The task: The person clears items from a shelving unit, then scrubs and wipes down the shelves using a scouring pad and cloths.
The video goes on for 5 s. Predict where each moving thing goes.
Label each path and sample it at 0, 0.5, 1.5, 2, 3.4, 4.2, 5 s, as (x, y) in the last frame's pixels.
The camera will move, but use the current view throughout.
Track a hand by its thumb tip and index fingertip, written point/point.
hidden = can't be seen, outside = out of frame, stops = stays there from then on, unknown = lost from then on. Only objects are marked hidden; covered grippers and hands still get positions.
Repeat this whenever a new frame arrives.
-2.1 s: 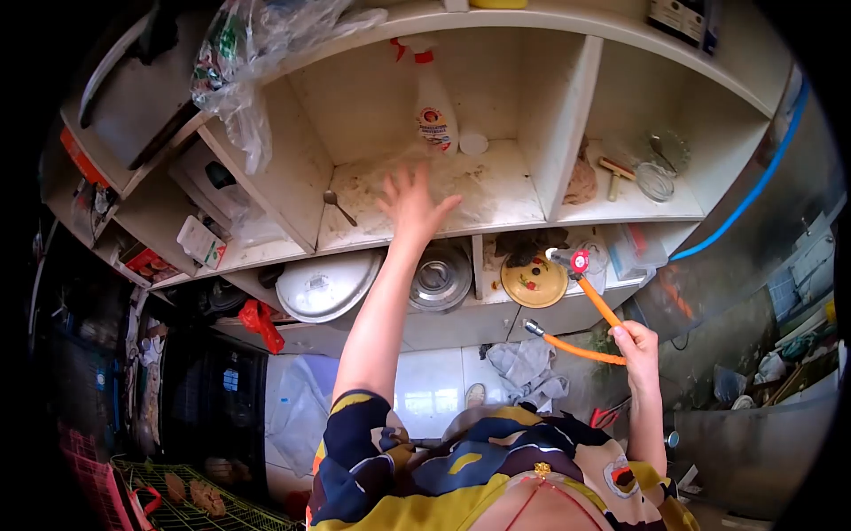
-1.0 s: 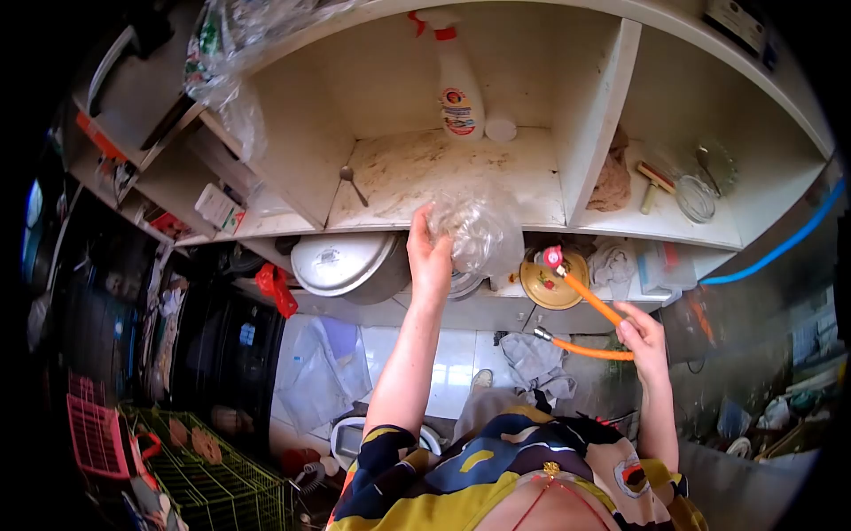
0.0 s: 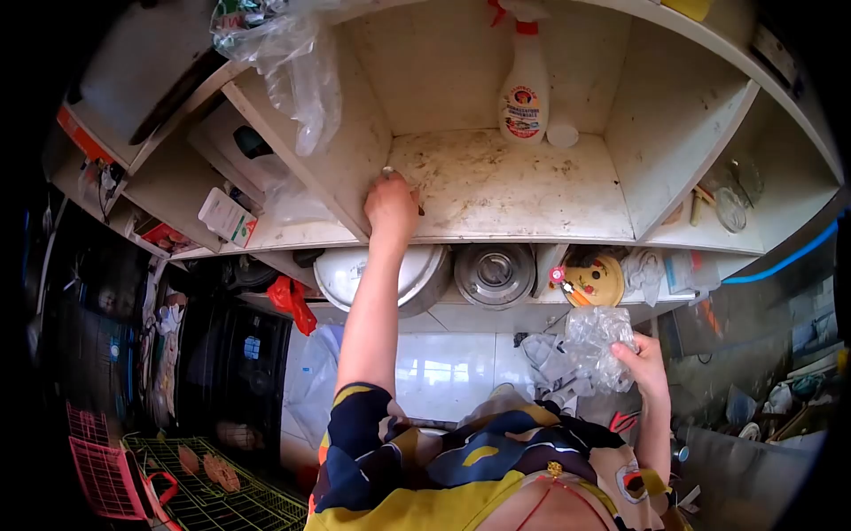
orange hose with metal valve: (580, 299) (584, 300) (630, 319) (622, 454) outside (670, 480) (619, 424)
crumpled clear plastic bag: (598, 344) (598, 348) (612, 367) (621, 417) (674, 519) stops
metal spoon: (402, 190) (415, 174) (598, 276) (643, 391) hidden (686, 461) (624, 367)
left hand: (408, 185)/(396, 179) (401, 185)/(399, 177) (588, 292)/(602, 278) (632, 396)/(640, 394) (690, 512)/(687, 509) (694, 457)/(696, 455) (625, 366)/(620, 379)
right hand: (614, 347)/(614, 350) (619, 349)/(617, 351) (641, 373)/(635, 377) (655, 434)/(647, 433) outside (676, 473)/(669, 475) (621, 397)/(615, 406)

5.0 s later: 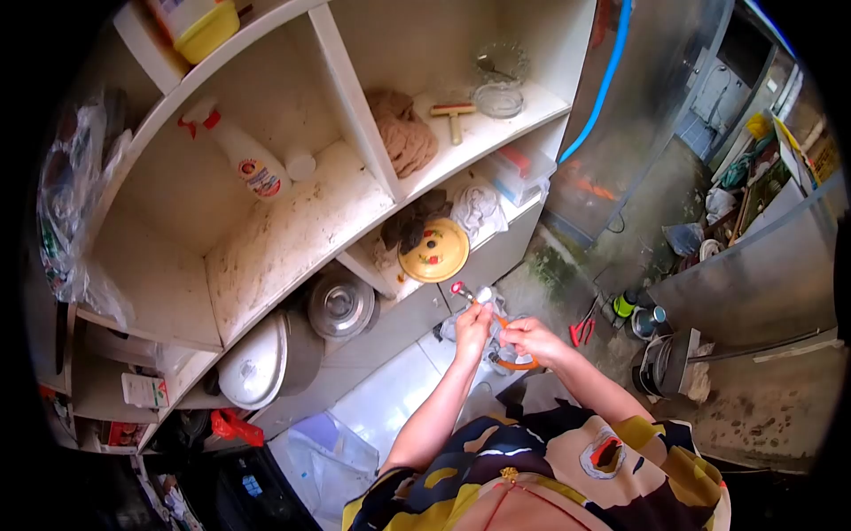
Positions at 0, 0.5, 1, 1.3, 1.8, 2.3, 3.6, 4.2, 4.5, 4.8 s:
orange hose with metal valve: (519, 356) (559, 282) (553, 247) (530, 259) (537, 255) (469, 288) (547, 307) (519, 280) (487, 248) (394, 228)
metal spoon: (488, 305) (540, 266) (526, 232) (502, 243) (515, 237) hidden (519, 294) (483, 257) (456, 210) (363, 182)
small white plastic cup: (300, 166) (300, 166) (300, 166) (303, 163) (308, 158) (397, 242) hidden hidden (369, 419) (369, 419)
left hand: (487, 304)/(491, 318) (497, 272)/(487, 262) (342, 206)/(322, 189) (313, 164)/(295, 144) (309, 164)/(287, 140) (442, 223)/(434, 210) (340, 314)/(335, 305) (225, 193)/(220, 181) (272, 218)/(267, 203) (249, 273)/(239, 259)
right hand: (500, 334)/(502, 344) (552, 280)/(556, 289) (550, 243)/(556, 252) (525, 256)/(531, 267) (534, 253)/(538, 264) (442, 247)/(435, 255) (542, 304)/(542, 314) (514, 274)/(517, 288) (491, 231)/(498, 259) (396, 198)/(396, 219)

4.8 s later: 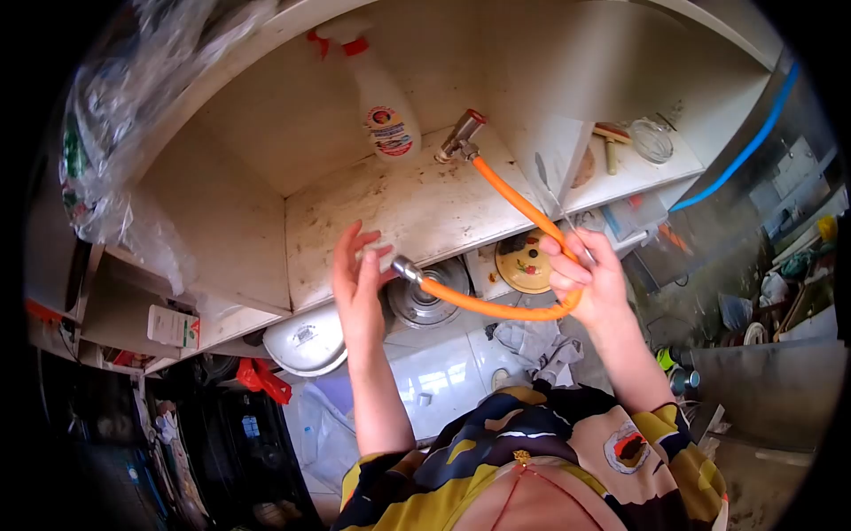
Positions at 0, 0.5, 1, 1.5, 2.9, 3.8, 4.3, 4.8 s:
orange hose with metal valve: (564, 255) (411, 300) (391, 290) hidden (456, 254) stops
metal spoon: (555, 196) (394, 221) (438, 205) (509, 300) (401, 410) (250, 309) (248, 308) hidden
left hand: (372, 250)/(355, 225) (319, 264)/(303, 235) (310, 245)/(309, 219) (485, 264)/(488, 256) (400, 415)/(398, 406) (236, 324)/(235, 322) (236, 320)/(230, 318) (228, 332)/(211, 332)
right hand: (586, 229)/(583, 253) (420, 238)/(418, 255) (461, 229)/(460, 243) (522, 307)/(525, 315) (482, 405)/(472, 404) (515, 328)/(508, 326) (522, 314)/(512, 310) (583, 244)/(574, 238)

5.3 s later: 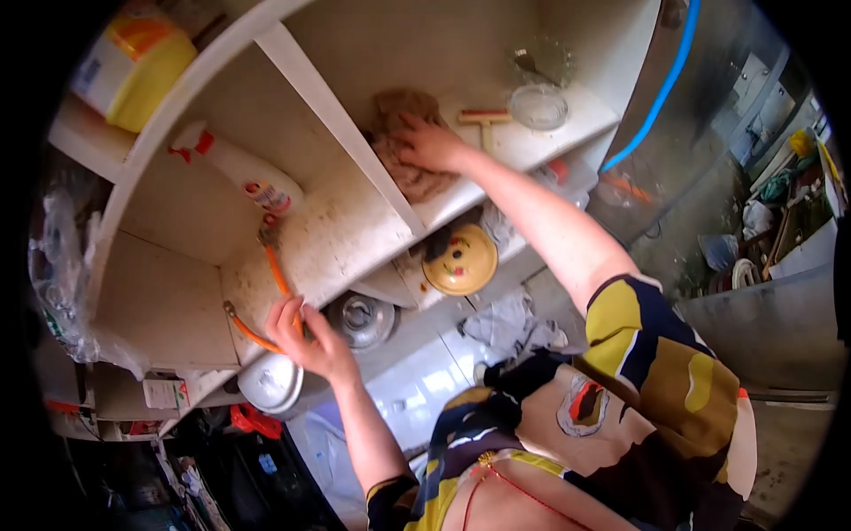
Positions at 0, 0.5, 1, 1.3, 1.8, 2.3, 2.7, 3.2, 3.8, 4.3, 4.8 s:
gray cleaning cloth: (444, 236) hidden hidden hidden (427, 254) (436, 268) (378, 283) (227, 332) (203, 254) (260, 232) (289, 115)
steel wool scouring pad: hidden hidden hidden hidden hidden hidden (416, 318) (333, 296) (297, 300) (315, 218) (344, 215)
left hand: (306, 307)/(299, 302) (434, 250)/(422, 238) unknown
right hand: (402, 156)/(393, 135) (418, 163)/(407, 139) (422, 164)/(411, 137) (417, 165)/(408, 140) (433, 152)/(429, 136) (445, 276)/(439, 264) (401, 313)/(388, 273) (308, 273)/(301, 259) (273, 290)/(275, 275) (297, 192)/(294, 173) (327, 193)/(331, 169)

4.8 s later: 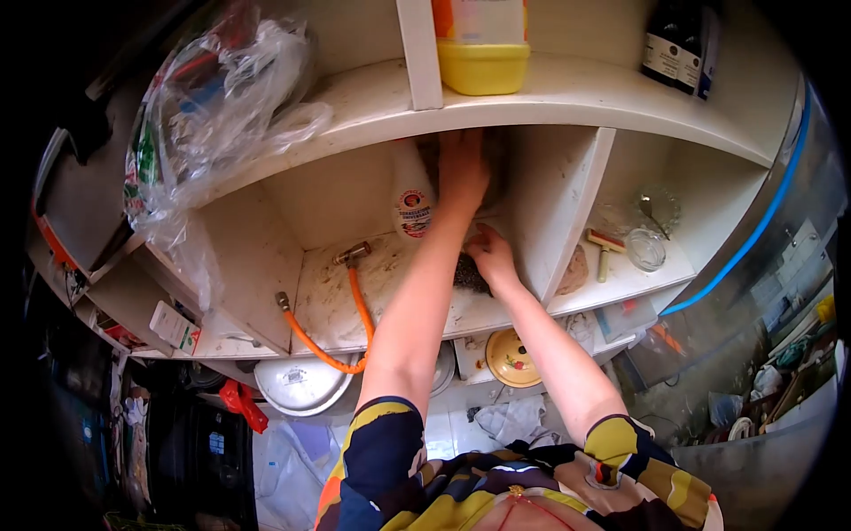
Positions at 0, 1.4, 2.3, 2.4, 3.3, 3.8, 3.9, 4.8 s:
white spray bottle with red trigger: (412, 192) (412, 192) (412, 192) (379, 197) (371, 267) stops
gray cleaning cloth: (472, 162) (415, 191) (462, 202) (452, 213) (460, 190) (533, 170) (532, 195) (400, 302)
steel wool scouring pad: (469, 272) (470, 262) (483, 286) (481, 282) (491, 293) (505, 329) (505, 316) (483, 283)
left hand: (481, 150)/(485, 122) (385, 111)/(367, 113) (463, 195)/(461, 172) (453, 212)/(452, 185) (487, 179)/(491, 165) (547, 151)/(505, 109) (552, 214)/(526, 169) (376, 262)/(345, 241)
right hand: (466, 246)/(474, 227) (477, 231)/(473, 226) (488, 256)/(484, 252) (483, 250)/(479, 246) (497, 261)/(493, 256) (518, 288)/(513, 286) (519, 272)/(513, 269) (479, 258)/(475, 246)

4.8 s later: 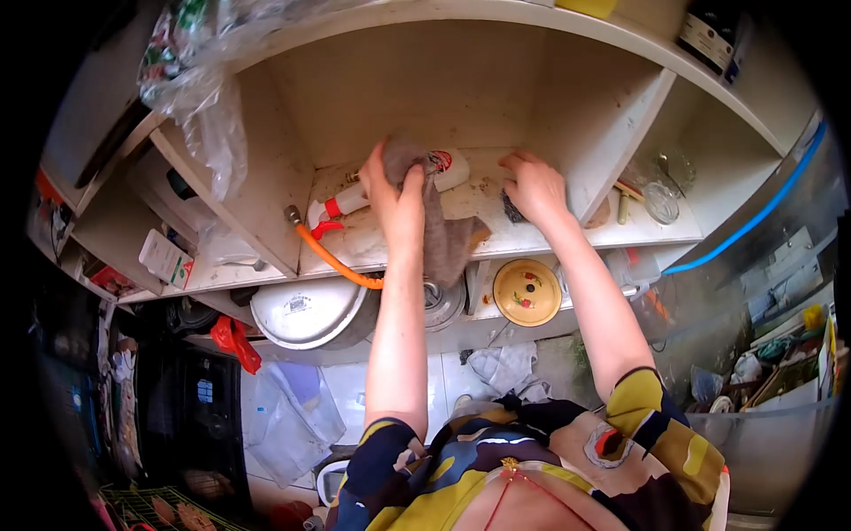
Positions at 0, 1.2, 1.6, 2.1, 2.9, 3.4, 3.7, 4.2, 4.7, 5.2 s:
white spray bottle with red trigger: (372, 189) (372, 189) (372, 189) (372, 189) (372, 189) (396, 180) (412, 142) (509, 106) (514, 111) (514, 111)
gray cleaning cloth: (436, 212) (459, 127) (514, 132) (449, 166) (503, 179) (500, 180) (503, 173) (442, 191) (443, 174) (441, 191)
steel wool scouring pad: (516, 206) (505, 206) (507, 196) (487, 208) (457, 206) (449, 196) (445, 190) (504, 148) (527, 226) (592, 297)
left hand: (415, 168)/(381, 144) (465, 72)/(446, 71) (523, 127)/(514, 101) (460, 174)/(461, 153) (506, 202)/(496, 182) (503, 200)/(498, 183) (505, 199)/(493, 187) (425, 158)/(412, 145) (449, 165)/(447, 147) (437, 179)/(449, 162)
right hand: (515, 179)/(510, 168) (498, 166)/(505, 143) (513, 158)/(519, 143) (484, 173)/(487, 152) (439, 167)/(437, 161) (395, 187)/(395, 184) (421, 156)/(428, 146) (501, 112)/(517, 112) (534, 177)/(547, 154) (599, 252)/(600, 232)

